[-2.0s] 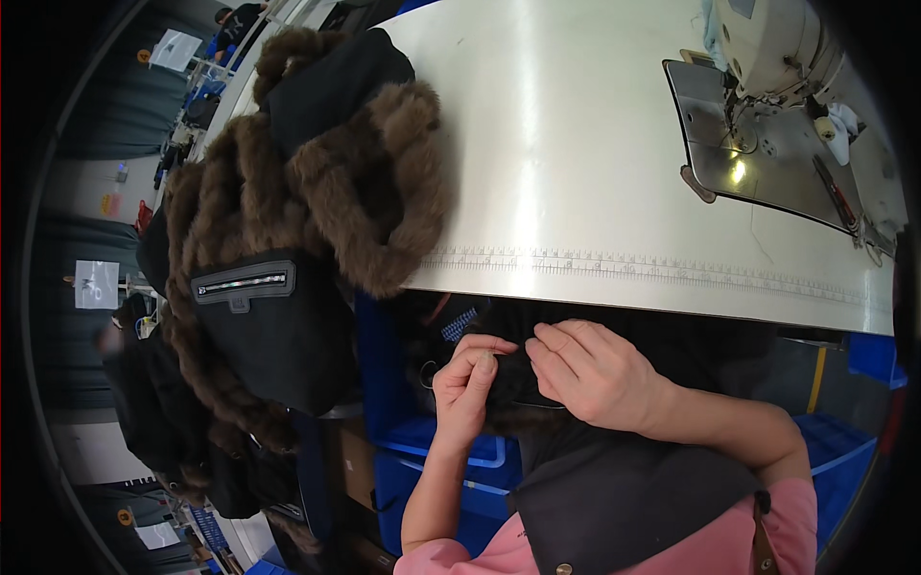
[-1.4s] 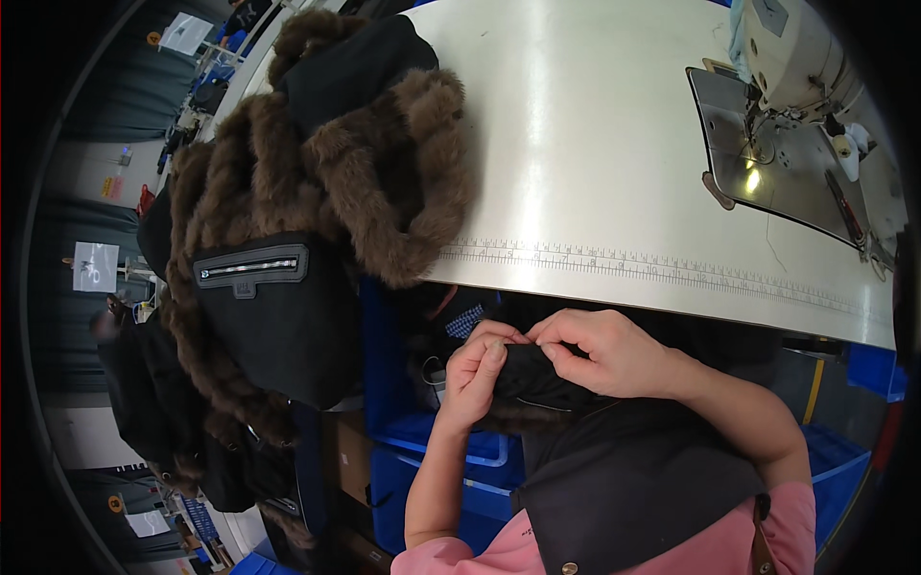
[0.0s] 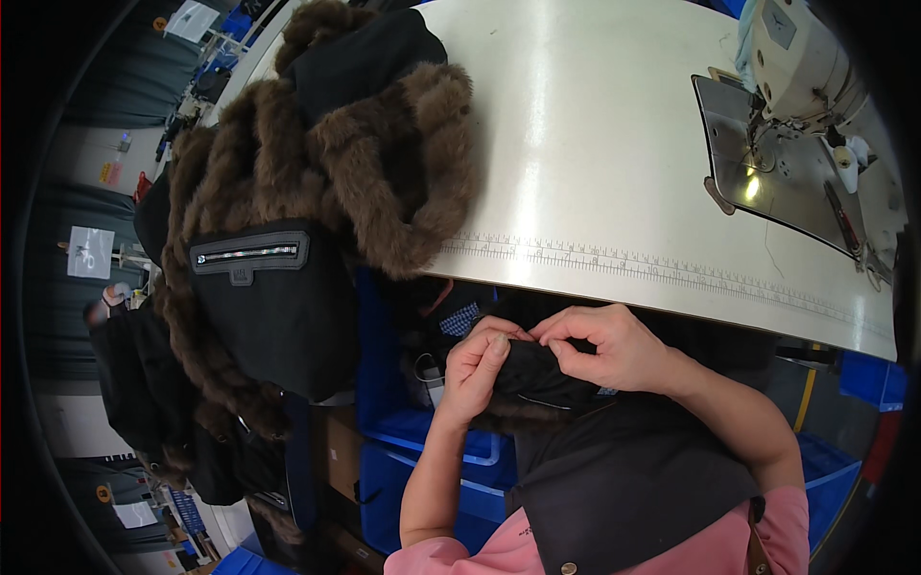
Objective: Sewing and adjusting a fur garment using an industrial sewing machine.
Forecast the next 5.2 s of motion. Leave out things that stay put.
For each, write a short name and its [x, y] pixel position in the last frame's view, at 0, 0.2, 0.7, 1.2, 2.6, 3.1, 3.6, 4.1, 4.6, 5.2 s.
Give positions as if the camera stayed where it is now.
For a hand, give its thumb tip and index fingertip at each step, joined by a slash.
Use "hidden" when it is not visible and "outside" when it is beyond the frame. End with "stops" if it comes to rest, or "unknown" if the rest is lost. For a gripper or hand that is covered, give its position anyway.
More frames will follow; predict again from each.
black bag with brown fur trim and handles: [535, 379] [538, 380] [545, 380] [542, 379] hidden [551, 382] [544, 372] [562, 362] [543, 373] [559, 383]
left hand: [506, 339]/[525, 345] [511, 338]/[531, 343] [538, 348]/[538, 337] [529, 342]/[540, 341] unknown

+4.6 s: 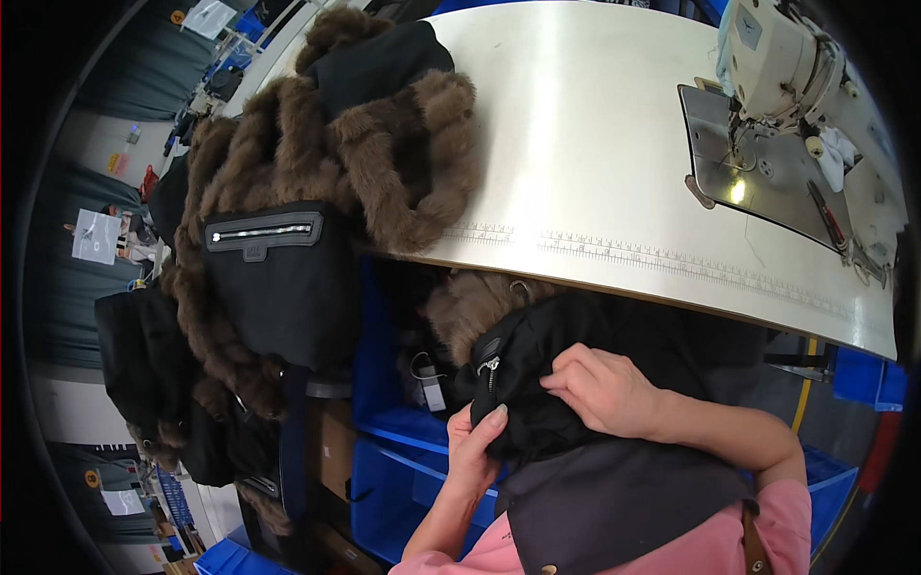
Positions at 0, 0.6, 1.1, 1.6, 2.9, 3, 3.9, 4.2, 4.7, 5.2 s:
black bag with brown fur trim and handles: [535, 359] [550, 368] [558, 363] [563, 370] [579, 377] [578, 378] [579, 371] [578, 371] [572, 376] [580, 381]
left hand: [505, 411]/[514, 400] [512, 430]/[520, 408] [490, 380]/[514, 366] [509, 381]/[533, 368] [547, 409]/[551, 408] [543, 407]/[547, 409] [502, 349]/[531, 336] [502, 353]/[535, 339] [515, 370]/[535, 357] [513, 370]/[545, 358]
right hand: [554, 396]/[554, 379] [607, 391]/[624, 374] [600, 462]/[595, 461] [599, 370]/[601, 356] [595, 454]/[613, 438] [595, 464]/[613, 449] [617, 296]/[592, 319] [614, 298]/[590, 320] [604, 353]/[610, 362] [609, 310]/[580, 342]

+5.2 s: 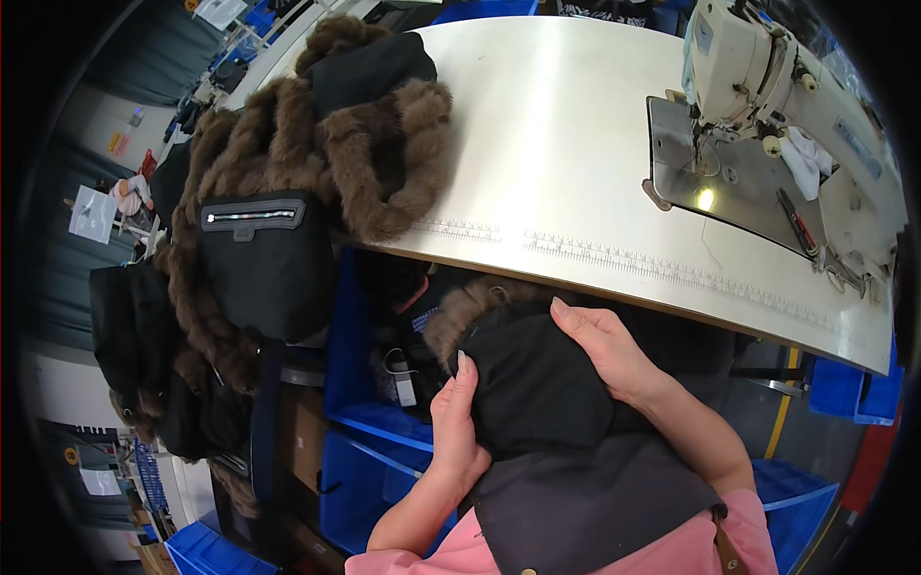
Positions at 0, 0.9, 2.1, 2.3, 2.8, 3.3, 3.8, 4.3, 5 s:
black bag with brown fur trim and handles: [532, 371] [554, 383] [478, 410] [485, 386] [507, 342] [509, 331] [506, 325] [497, 323] [490, 342]
left hand: [468, 356]/[501, 349] [434, 452]/[416, 447] [508, 401]/[475, 345] [478, 343]/[477, 312] [441, 324]/[435, 322] [508, 351]/[493, 350] [490, 347]/[492, 334] [489, 346]/[487, 329] [404, 306]/[388, 298]
right hand: [561, 303]/[534, 333] [658, 311]/[650, 352] [514, 399]/[520, 373] [513, 392]/[523, 355] [542, 390]/[559, 365] [540, 367]/[547, 335] [545, 334]/[559, 324] [533, 326]/[539, 310] [537, 317]/[533, 301]

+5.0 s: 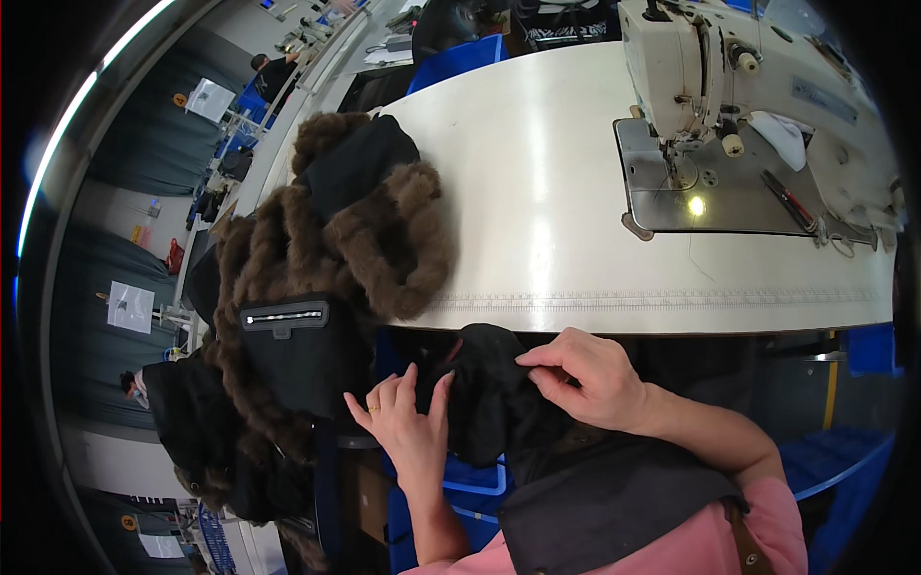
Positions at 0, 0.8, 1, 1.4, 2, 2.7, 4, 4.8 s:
black bag with brown fur trim and handles: [501, 400] [524, 397] [523, 403] [501, 412] [501, 456] [527, 447] [517, 422] [530, 434]
left hand: [430, 375]/[415, 371] [516, 391]/[504, 382] [498, 379]/[495, 365] [449, 376]/[468, 375] [455, 462]/[432, 451] [427, 540]/[368, 532] [465, 456]/[450, 419] [467, 440]/[467, 426]
right hand: [541, 369]/[532, 360] [541, 379]/[532, 365] [527, 381]/[514, 364] [519, 407]/[504, 382] [533, 448]/[501, 427] [496, 370]/[459, 363] [512, 452]/[517, 441] [503, 448]/[495, 430]

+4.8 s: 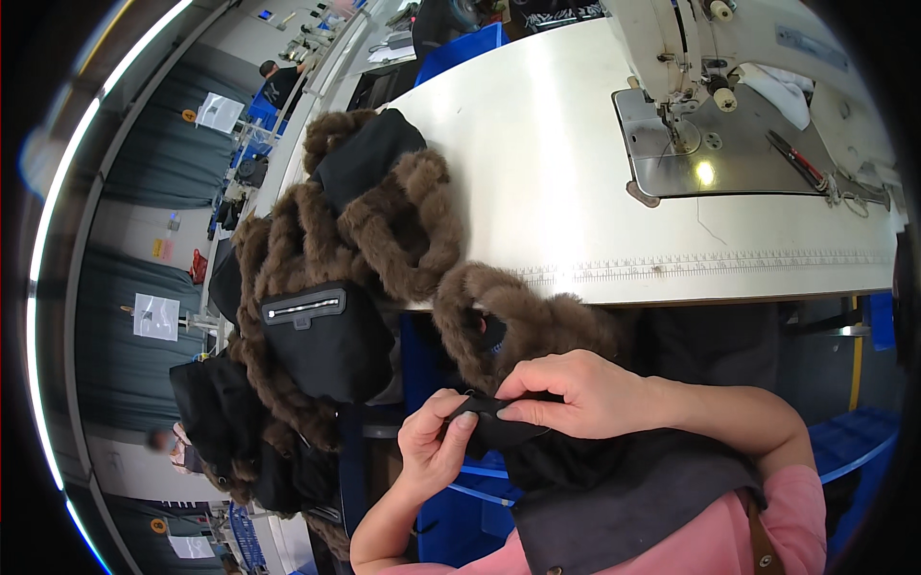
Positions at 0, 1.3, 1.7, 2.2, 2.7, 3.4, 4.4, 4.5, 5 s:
left hand: [481, 419]/[480, 404] [476, 457]/[472, 447] [487, 464]/[475, 448] [491, 459]/[475, 443] [508, 457]/[493, 439] [509, 463]/[499, 445] [490, 458]/[487, 434] [509, 462]/[500, 429] [485, 469]/[499, 447]
right hand: [515, 425]/[507, 406] [550, 440]/[547, 421] [526, 470]/[515, 443] [524, 475]/[498, 452] [511, 467]/[519, 451] [505, 479]/[522, 459] [541, 437]/[543, 427] [542, 439]/[546, 428] [536, 437]/[535, 430]

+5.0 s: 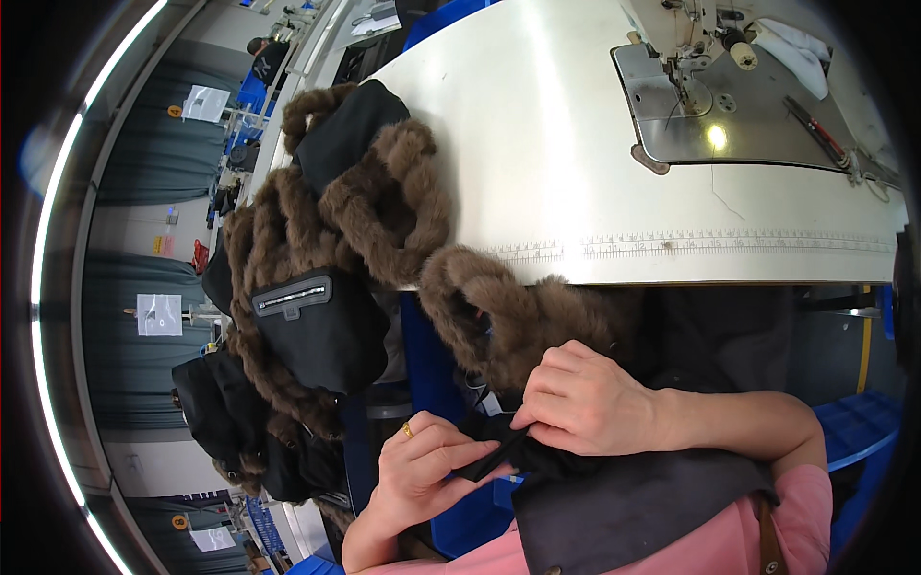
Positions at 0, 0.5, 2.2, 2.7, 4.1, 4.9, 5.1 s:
left hand: [483, 463]/[495, 442] [475, 456]/[483, 433] [483, 413]/[485, 403] [489, 413]/[489, 405] [486, 433]/[482, 403] [461, 456]/[446, 454] [448, 444]/[436, 441]
right hand: [537, 428]/[535, 422] [531, 441]/[526, 425] [517, 404]/[487, 397] [527, 396]/[483, 394] [534, 425]/[509, 402] [541, 435]/[539, 410] [535, 429]/[536, 409]

